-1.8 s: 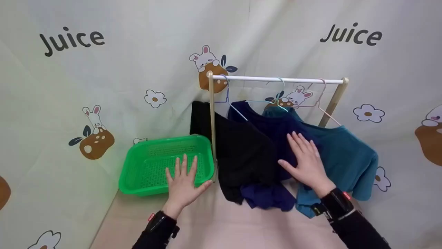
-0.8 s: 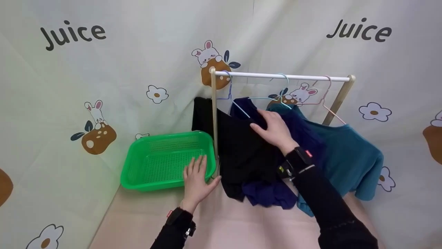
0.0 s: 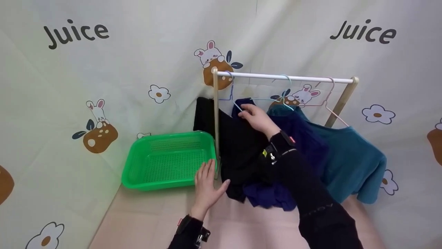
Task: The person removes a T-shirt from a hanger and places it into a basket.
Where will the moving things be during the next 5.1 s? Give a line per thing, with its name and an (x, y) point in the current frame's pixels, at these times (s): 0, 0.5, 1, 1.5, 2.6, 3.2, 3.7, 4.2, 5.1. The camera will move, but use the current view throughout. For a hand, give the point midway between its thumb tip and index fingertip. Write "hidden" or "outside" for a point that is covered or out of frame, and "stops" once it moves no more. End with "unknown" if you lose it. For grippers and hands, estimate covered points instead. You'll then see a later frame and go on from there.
black T-shirt: (243, 151) (244, 145) (250, 152) (255, 163) (253, 181) (260, 181) (259, 176) (257, 177) (249, 195)
periwinkle blue wire hanger: (232, 100) (240, 92) (257, 110) (270, 132) (267, 169) (277, 162) (282, 156) (284, 147) (273, 139)
right hand: (240, 111) (246, 102) (262, 119) (273, 142) (276, 176) (287, 167) (292, 163) (293, 159) (279, 153)

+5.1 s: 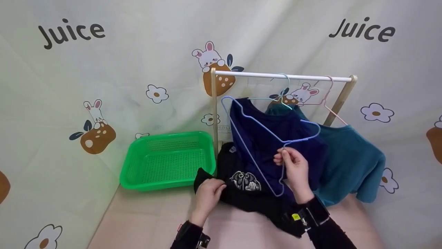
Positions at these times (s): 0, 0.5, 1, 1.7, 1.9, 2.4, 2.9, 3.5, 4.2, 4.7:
black T-shirt: (249, 195) (252, 196) (252, 195) (251, 195) (251, 195) (251, 195) (251, 195) (251, 199) (243, 189) (207, 141)
periwinkle blue wire hanger: (273, 138) (275, 128) (273, 100) (262, 104) stops
left hand: (222, 186) (215, 190) (215, 191) (221, 192) (224, 192) (232, 192) (237, 201) (229, 200) (216, 167) (183, 132)
right hand: (278, 153) (284, 136) (278, 107) (265, 109) (262, 111) (262, 117) (266, 129) (275, 139) (290, 137) (299, 133)

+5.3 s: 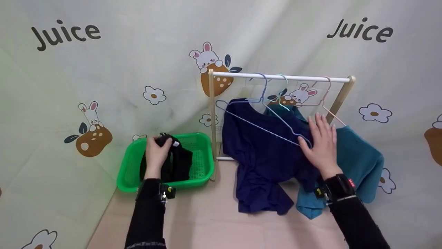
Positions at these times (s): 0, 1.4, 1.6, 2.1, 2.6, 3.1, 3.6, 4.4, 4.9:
black T-shirt: (173, 160) (164, 167) stops
navy blue T-shirt: (265, 152) (265, 152) (265, 152) (265, 152) (269, 150) (276, 158) (278, 165) (277, 180) (268, 185)
light mint wire hanger: (280, 102) (280, 102) (280, 102) (279, 102) (295, 98) (305, 118) (304, 134) (298, 164) (278, 179)
left hand: (159, 139) (197, 161) (202, 163) (217, 170) (227, 177) (227, 180) (226, 183) (226, 185) (229, 183)
right hand: (302, 129) (283, 108) (280, 107) (281, 103) (295, 100) (309, 123) (313, 141) (305, 170) (285, 183)

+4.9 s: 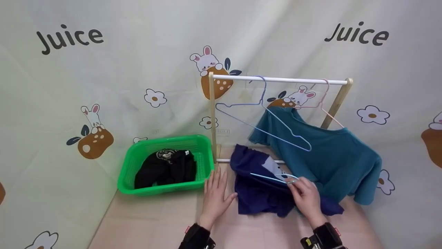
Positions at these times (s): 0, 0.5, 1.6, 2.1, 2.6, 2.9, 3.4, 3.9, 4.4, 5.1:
navy blue T-shirt: (268, 187) (262, 187) (262, 190) (261, 190) (258, 195) (263, 199) stops
light mint wire hanger: (278, 181) (271, 187) (280, 185) (276, 176) (274, 164) (279, 158) (285, 144) (287, 132) (276, 116) (260, 98)
left hand: (229, 184) (232, 185) (216, 185) (215, 187) (225, 198) (229, 200) (241, 204) (245, 212) (241, 213) (240, 213)
right hand: (285, 184) (277, 189) (291, 188) (286, 182) (283, 173) (286, 169) (295, 151) (295, 136) (282, 119) (263, 98)

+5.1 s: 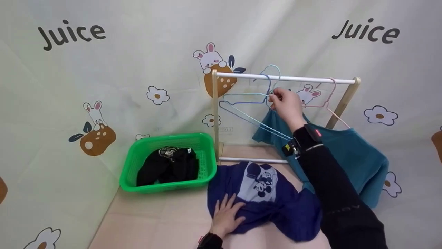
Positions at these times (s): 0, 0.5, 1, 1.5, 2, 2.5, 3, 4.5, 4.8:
navy blue T-shirt: (266, 200) (266, 200) (266, 200) (266, 200) (266, 200) (264, 202) (260, 203) (179, 164) (175, 164)
left hand: (242, 213) (241, 213) (242, 208) (248, 200) (247, 208) (242, 213) (232, 195) (166, 146) (171, 157)
right hand: (267, 97) (261, 100) (263, 110) (265, 122) (268, 134) (268, 144) (269, 157) (295, 156) (303, 149)

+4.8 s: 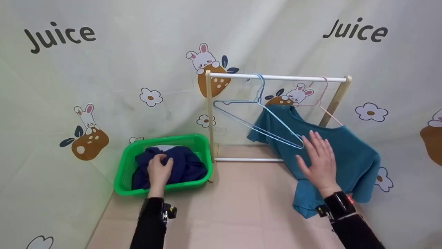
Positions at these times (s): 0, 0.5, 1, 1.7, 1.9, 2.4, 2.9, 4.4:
teal T-shirt: (340, 156) (340, 156) (340, 156) (340, 156) (340, 156) (320, 153) (320, 151) (303, 183)
pink wire hanger: (319, 105) (319, 105) (319, 105) (319, 105) (319, 106) (327, 100) (331, 98) (304, 166)
left hand: (166, 159) (174, 166) (184, 172) (206, 182) (213, 184) (219, 188) (224, 188) (230, 194)
right hand: (298, 148) (309, 133) (316, 121) (318, 113) (319, 113) (330, 108) (332, 107) (307, 172)

